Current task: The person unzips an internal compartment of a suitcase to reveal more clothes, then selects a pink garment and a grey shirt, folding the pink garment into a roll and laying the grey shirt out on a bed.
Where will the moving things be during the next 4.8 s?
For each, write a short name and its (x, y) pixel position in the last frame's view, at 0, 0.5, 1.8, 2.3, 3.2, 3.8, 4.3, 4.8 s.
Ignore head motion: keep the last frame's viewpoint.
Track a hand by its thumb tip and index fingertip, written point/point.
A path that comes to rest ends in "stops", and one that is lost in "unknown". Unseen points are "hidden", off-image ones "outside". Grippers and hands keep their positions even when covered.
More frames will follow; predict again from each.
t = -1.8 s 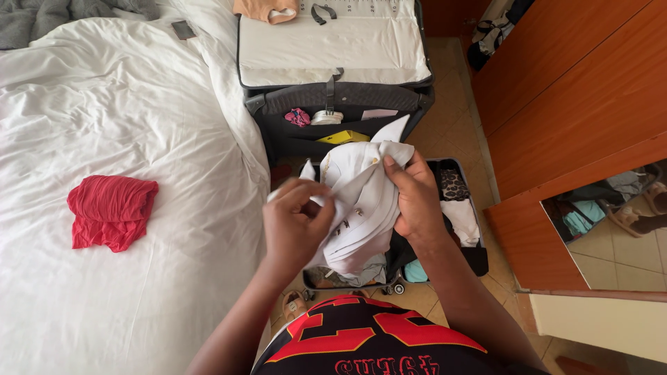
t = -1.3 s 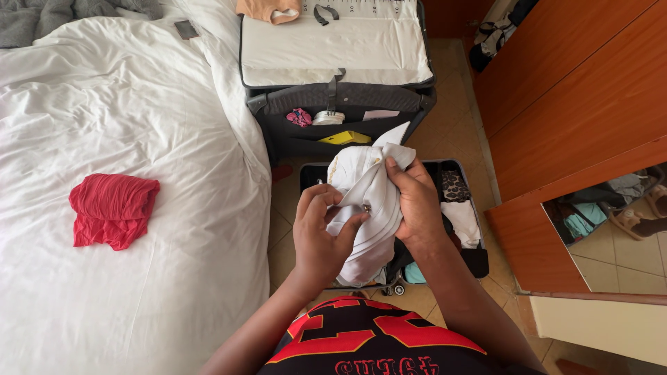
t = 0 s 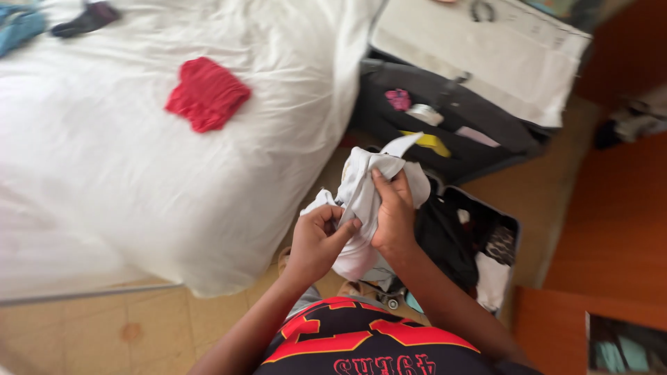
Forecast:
light grey button-up shirt: (361, 200) (260, 174) (233, 162) (189, 136) (195, 135) (202, 140) (194, 139) (195, 139)
left hand: (358, 222)/(353, 225) (269, 208)/(262, 207) (208, 222)/(206, 207) (119, 155)/(120, 156) (218, 152)/(205, 153) (218, 154)/(217, 158) (206, 149)/(206, 149) (211, 151)/(211, 151)
right hand: (378, 172)/(375, 158) (274, 159)/(272, 131) (276, 133)/(265, 131) (197, 76)/(192, 73) (217, 145)/(217, 145) (222, 149)/(222, 150) (220, 153)/(218, 153) (214, 152)/(218, 153)

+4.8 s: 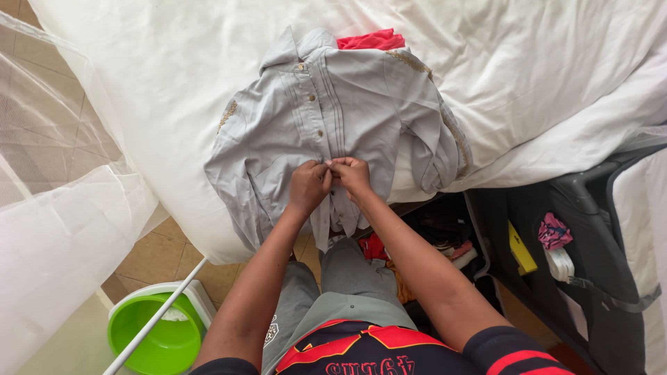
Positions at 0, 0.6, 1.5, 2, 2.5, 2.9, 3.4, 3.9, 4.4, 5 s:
light grey button-up shirt: (326, 133) (330, 132) (330, 134) (334, 133) (339, 137) (338, 137) (334, 142) (333, 140) (337, 148) (337, 149)
left hand: (328, 171)/(328, 169) (324, 165)/(320, 165) (322, 166)/(320, 165) (325, 167)/(322, 166) (328, 167)/(326, 168) (329, 167)/(327, 167) (326, 174)/(327, 173) (335, 189)/(329, 194) (327, 208)/(325, 205) (330, 209)/(328, 207)
right hand: (329, 161)/(331, 164) (333, 161)/(333, 161) (330, 170)/(333, 163) (333, 166)/(337, 164) (335, 169)/(339, 165) (335, 171)/(339, 165) (332, 178)/(336, 170) (342, 192)/(343, 189) (339, 207)/(340, 198) (339, 209)/(339, 207)

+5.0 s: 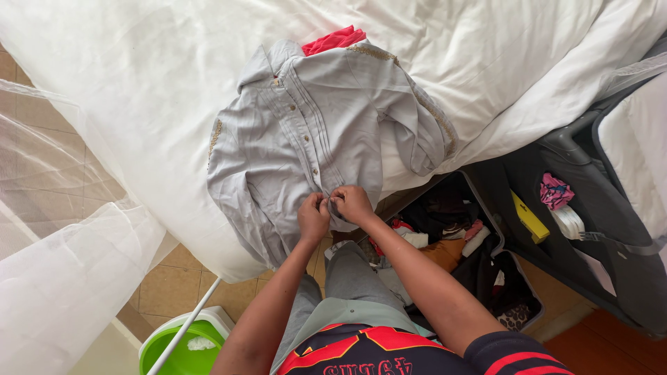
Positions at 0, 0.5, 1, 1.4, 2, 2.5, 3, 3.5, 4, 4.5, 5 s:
left hand: (325, 200)/(323, 198) (327, 196)/(329, 194) (328, 195)/(325, 193) (327, 191)/(324, 190) (327, 188)/(327, 190) (332, 213)/(320, 215) (332, 220)/(321, 227) (327, 222)/(322, 224) (333, 217)/(329, 216) (329, 212)/(329, 213) (330, 205)/(330, 205)
right hand: (333, 198)/(333, 196) (334, 196)/(335, 198) (330, 192)/(329, 194) (333, 189)/(333, 191) (335, 187)/(333, 190) (332, 218)/(331, 211) (336, 206)/(339, 204) (338, 210)/(334, 207) (338, 214)/(335, 213) (336, 211)/(333, 207) (337, 202)/(340, 201)

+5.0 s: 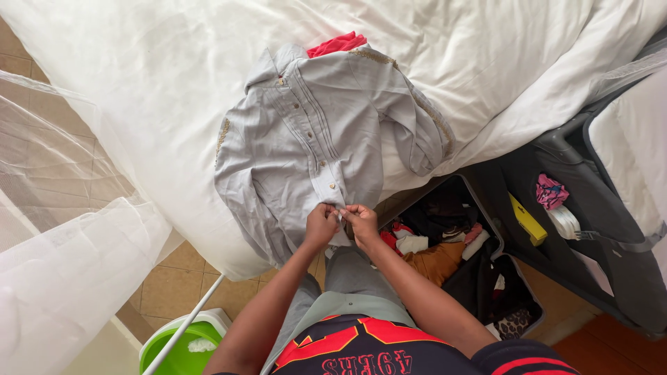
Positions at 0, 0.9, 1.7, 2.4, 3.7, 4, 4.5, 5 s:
light grey button-up shirt: (321, 144) (328, 136) (324, 132) (309, 164) (327, 166) (329, 170) stops
left hand: (336, 212)/(336, 213) (338, 202)/(339, 204) (324, 199)/(328, 199) (217, 178)/(212, 180) (289, 166)/(286, 166) (311, 172)/(307, 176) (278, 164)/(290, 162) (275, 166)/(289, 161)
right hand: (343, 210)/(345, 208) (345, 208)/(348, 202) (355, 186)/(351, 184) (391, 120)/(396, 114) (345, 174)/(355, 163) (350, 183)/(347, 187) (357, 171)/(357, 172) (370, 164)/(360, 164)

